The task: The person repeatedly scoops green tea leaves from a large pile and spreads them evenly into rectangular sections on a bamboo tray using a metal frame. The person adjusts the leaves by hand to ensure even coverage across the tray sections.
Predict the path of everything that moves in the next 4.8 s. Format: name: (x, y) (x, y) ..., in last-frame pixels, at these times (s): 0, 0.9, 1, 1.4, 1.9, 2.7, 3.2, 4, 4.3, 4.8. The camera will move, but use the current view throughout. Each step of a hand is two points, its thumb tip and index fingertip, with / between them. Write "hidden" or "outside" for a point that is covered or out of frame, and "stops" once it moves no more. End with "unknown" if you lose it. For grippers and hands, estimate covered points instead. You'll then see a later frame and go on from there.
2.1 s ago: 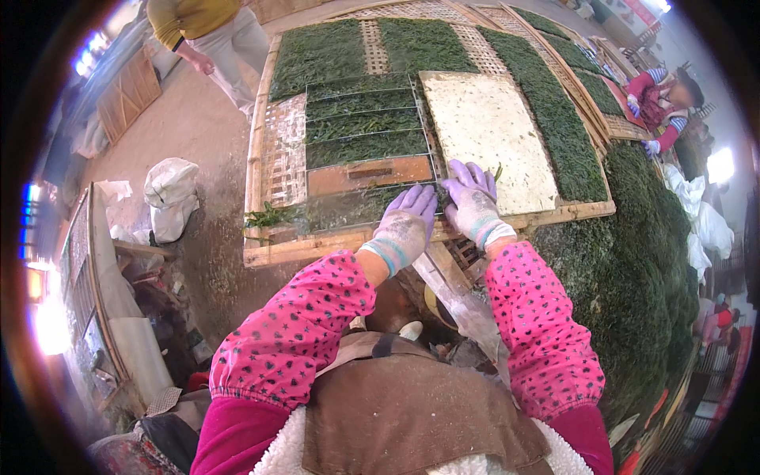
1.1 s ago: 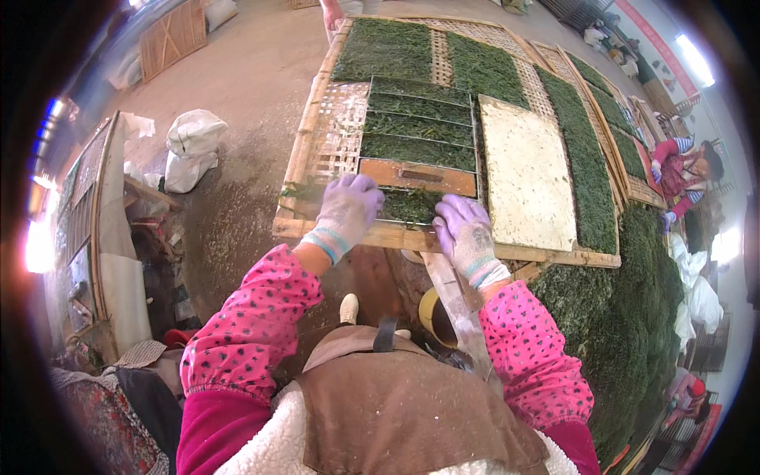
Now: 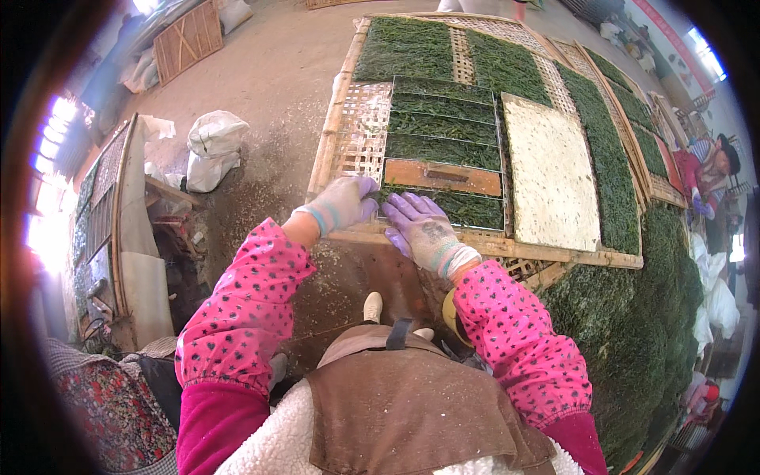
wooden press block with handle: (443, 178) (443, 178) (443, 178) (443, 178) (443, 178) (429, 208) (496, 205) (582, 337) stops
left hand: (372, 206)/(371, 193) (385, 194)/(390, 182) (394, 195)/(399, 176) (437, 215)/(444, 203) (435, 209)/(437, 196) (324, 200)/(311, 186) (410, 218)/(416, 189) (382, 186)/(381, 162) (342, 175)/(346, 176) (364, 184)/(367, 189)
right hand: (389, 231)/(388, 204) (443, 209)/(435, 198) (451, 227)/(436, 212) (461, 215)/(469, 194) (467, 208)/(476, 183) (453, 213)/(448, 200) (518, 230)/(519, 213) (513, 264)/(514, 243) (474, 235)/(486, 206) (494, 232)/(501, 224)

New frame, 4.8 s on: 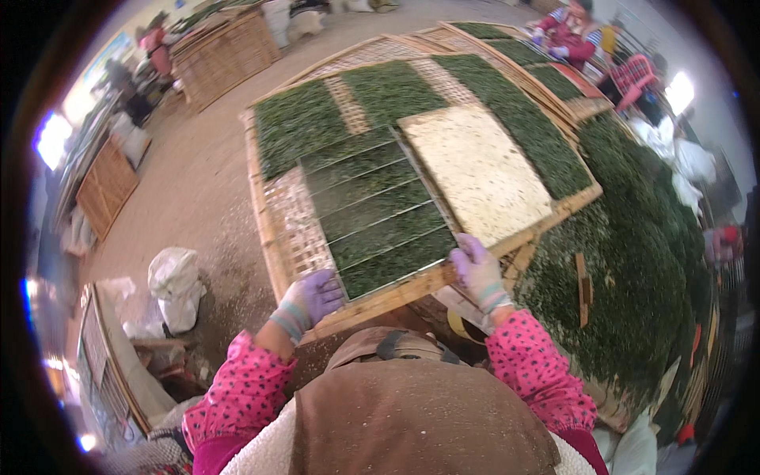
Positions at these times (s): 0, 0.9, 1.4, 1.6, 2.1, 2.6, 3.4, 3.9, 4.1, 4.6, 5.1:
metal divider frame: (374, 208) (378, 172) (424, 149) (426, 149) (599, 157) (614, 282) stops
white rectangular board: (477, 173) (477, 173) (477, 173) (477, 173) (477, 173) (477, 173) (465, 166) (432, 188) (576, 202) (613, 318) (613, 318)
left hand: (321, 273)/(326, 277) (327, 224)/(353, 217) (394, 151)/(375, 133) (385, 151)/(371, 136) (379, 153)/(369, 140) (328, 151)/(318, 149) (430, 197)/(416, 186) (379, 231)/(372, 211) (451, 249)/(457, 225) (271, 256)/(275, 246) (248, 164)/(267, 170)
right hand: (454, 253)/(456, 240) (395, 262)/(394, 231) (456, 205)/(446, 182) (462, 203)/(456, 184) (698, 263)/(691, 226) (586, 253)/(589, 243) (544, 177)/(542, 197) (511, 221)/(507, 223) (612, 290)/(601, 275) (539, 365)/(535, 364) (415, 335)/(416, 327)

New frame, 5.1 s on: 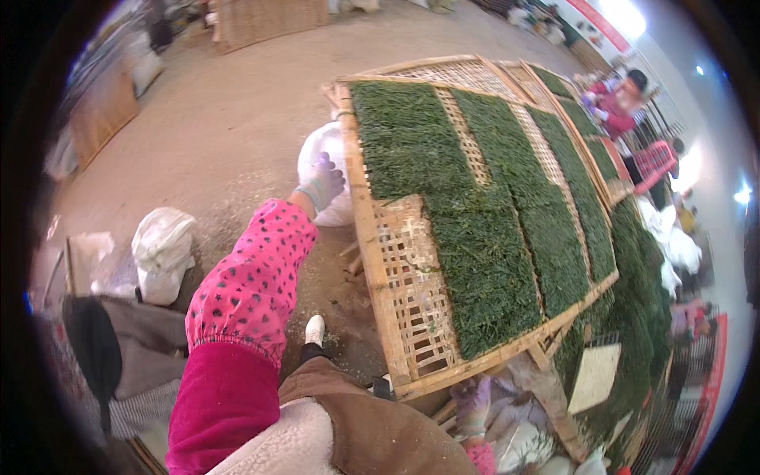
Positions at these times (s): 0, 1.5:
woven bamboo tray with tea leaves: (493, 214) (473, 223)
left hand: (321, 152)/(336, 163) (333, 112)/(338, 109)
right hand: (479, 379)/(477, 371) (498, 402)/(485, 391)

